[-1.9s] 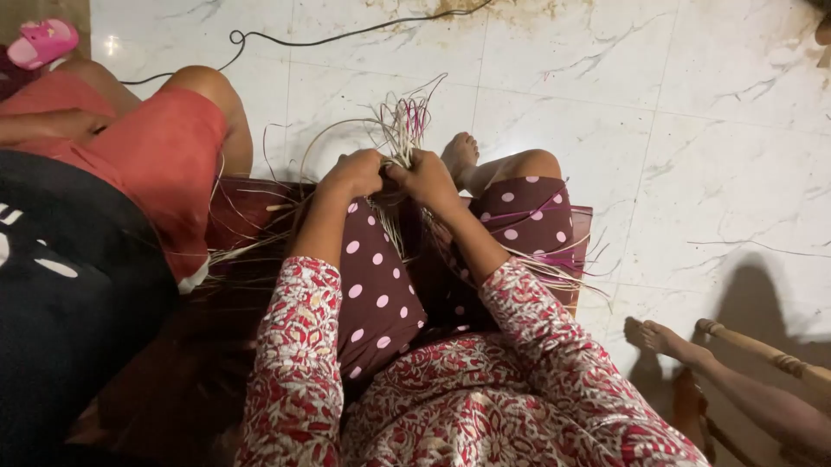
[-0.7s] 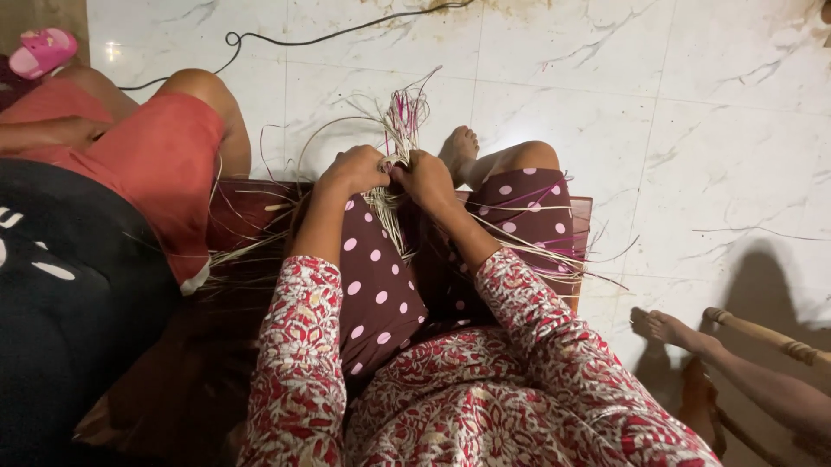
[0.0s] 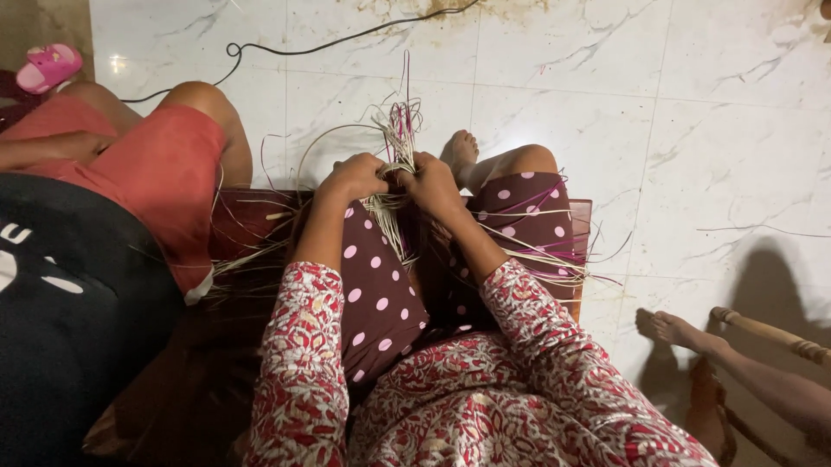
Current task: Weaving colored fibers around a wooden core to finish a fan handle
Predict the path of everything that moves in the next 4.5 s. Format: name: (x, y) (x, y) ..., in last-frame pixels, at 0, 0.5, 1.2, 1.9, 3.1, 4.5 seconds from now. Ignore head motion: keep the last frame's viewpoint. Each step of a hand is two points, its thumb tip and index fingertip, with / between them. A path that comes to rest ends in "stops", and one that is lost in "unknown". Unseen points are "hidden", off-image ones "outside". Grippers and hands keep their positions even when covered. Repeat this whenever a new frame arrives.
cream and purple woven fiber fan: (392, 201) (393, 202) (406, 209) (409, 207) (393, 209) (402, 203)
right hand: (399, 174)/(405, 171) (393, 192)/(409, 192) (421, 296)/(430, 295) (448, 230)/(461, 212) (389, 170)/(393, 166) (407, 198)/(413, 190)

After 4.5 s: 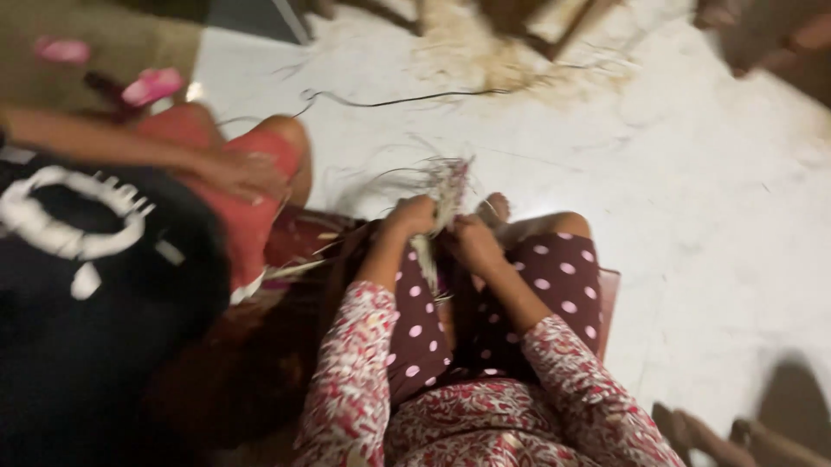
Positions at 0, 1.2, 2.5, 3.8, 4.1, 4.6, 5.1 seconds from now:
left hand: (432, 220)/(430, 219) (437, 218)/(437, 220) (442, 222)/(439, 225) (447, 222)/(443, 214) (445, 222)/(442, 224) (453, 223)/(447, 222) (452, 223)/(446, 219)
right hand: (442, 240)/(448, 234) (457, 217)/(469, 217) (455, 241)/(460, 232) (463, 221)/(472, 222) (462, 238)/(466, 231) (465, 217)/(478, 216) (470, 220)/(472, 213)

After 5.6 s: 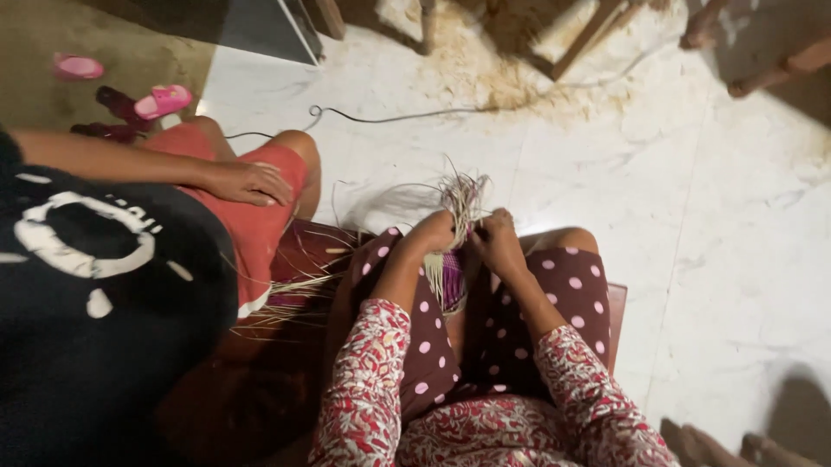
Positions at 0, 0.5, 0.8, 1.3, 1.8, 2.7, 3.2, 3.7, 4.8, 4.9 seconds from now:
left hand: (455, 238)/(453, 237) (464, 238)/(460, 238) (456, 238)/(452, 240) (455, 240)/(453, 242) (460, 233)/(459, 233) (460, 234)/(459, 235) (464, 231)/(462, 234) (458, 232)/(453, 236) (450, 198)/(442, 192) (446, 191)/(437, 187)
right hand: (473, 235)/(478, 232) (461, 225)/(470, 226) (467, 237)/(476, 233) (466, 228)/(470, 225) (469, 247)/(478, 239) (473, 244)/(477, 241) (476, 225)/(487, 222) (478, 210)/(477, 214) (455, 259)/(472, 237) (454, 258)/(470, 228)

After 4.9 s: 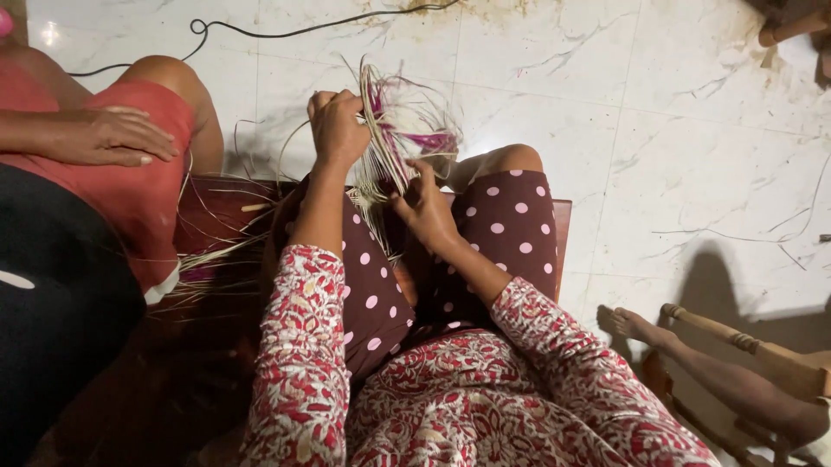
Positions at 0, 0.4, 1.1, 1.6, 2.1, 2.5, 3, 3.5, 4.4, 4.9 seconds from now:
cream and purple woven fiber fan: (383, 188) (387, 188) (392, 195) (394, 190) (396, 189) (386, 188) (380, 200) (382, 205) stops
left hand: (376, 117)/(365, 115) (352, 108)/(351, 104) (314, 78)/(324, 67) outside/(241, 15) (354, 63)/(336, 100) (438, 225)/(425, 203) (326, 181)/(325, 187) (345, 195)/(327, 181) (272, 257)/(269, 253) (280, 221)/(283, 227)
right hand: (394, 197)/(407, 161) (409, 221)/(414, 210) (443, 257)/(440, 249) (525, 297)/(517, 296) (552, 299)/(515, 325) (413, 172)/(406, 163) (407, 178)/(404, 175) (410, 185)/(409, 179) stops

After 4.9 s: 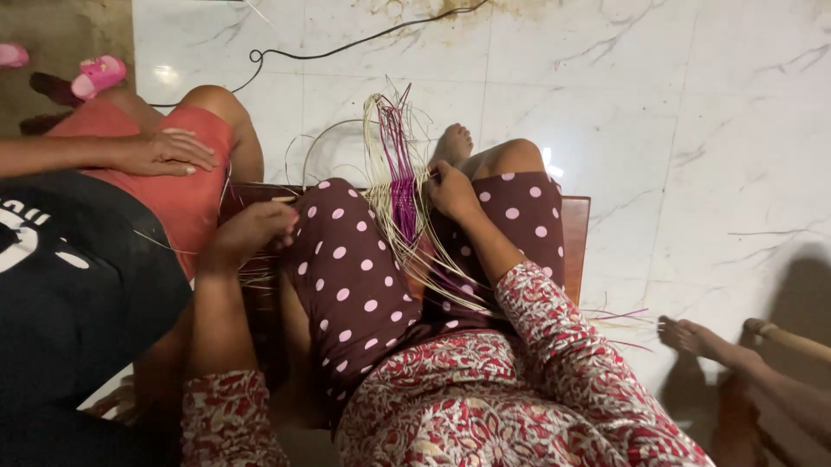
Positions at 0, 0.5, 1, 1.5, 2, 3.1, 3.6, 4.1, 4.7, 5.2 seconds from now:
single cream fiber strand: (214, 256) (265, 234) (271, 232) (432, 161) (429, 165) (431, 158) (496, 138) (454, 156) (408, 176) (446, 156)
left hand: (296, 219)/(300, 224) (375, 158)/(369, 166) (438, 168)/(434, 177) (425, 175)/(422, 175) (425, 164)/(419, 161) (430, 158)/(433, 154) (433, 165)/(427, 161) (432, 180)/(419, 166) (424, 165)/(424, 167) (420, 176)/(418, 169)
right hand: (428, 183)/(429, 178) (436, 174)/(431, 171) (409, 126)/(418, 142) (435, 162)/(433, 162) (428, 165)/(429, 179) (427, 144)/(431, 156) (569, 127)/(567, 138) (552, 104)/(545, 128) (426, 162)/(429, 183) (485, 134)/(485, 149)

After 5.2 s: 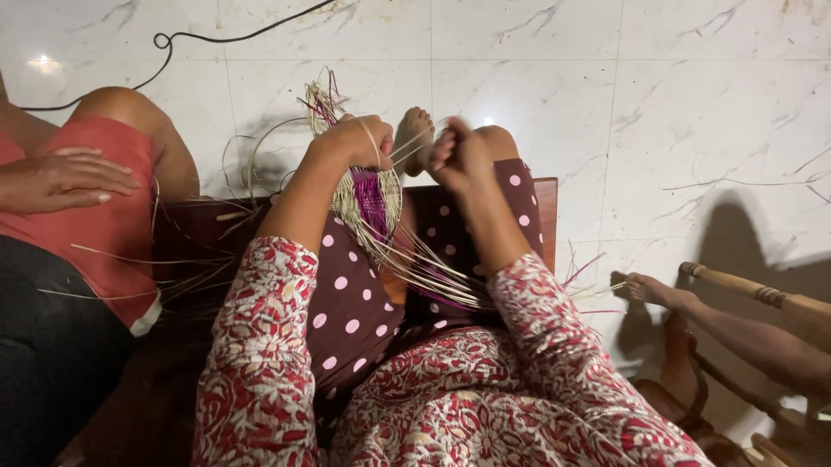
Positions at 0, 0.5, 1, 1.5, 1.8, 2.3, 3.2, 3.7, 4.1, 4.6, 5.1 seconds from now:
single cream fiber strand: (410, 145) (498, 104) (395, 154) (411, 144) (455, 126) (460, 126) (468, 126) (400, 146) (394, 145) (473, 109) (474, 102)
left hand: (385, 169)/(381, 162) (405, 150)/(390, 157) (379, 152)/(378, 155) (380, 167)/(380, 157) (385, 169)/(382, 159) (390, 158)/(396, 168) (397, 155)/(387, 152) (384, 168)/(377, 165) (379, 157)/(392, 135) (399, 153)/(398, 171) (401, 157)/(404, 165)
right hand: (449, 118)/(451, 134) (672, 27)/(661, 31) (399, 153)/(401, 162) (429, 123)/(436, 133) (549, 85)/(548, 101) (444, 98)/(451, 73) (566, 75)/(564, 91) (415, 115)/(410, 119) (399, 150)/(403, 128) (561, 54)/(559, 57) (616, 33)/(614, 20)

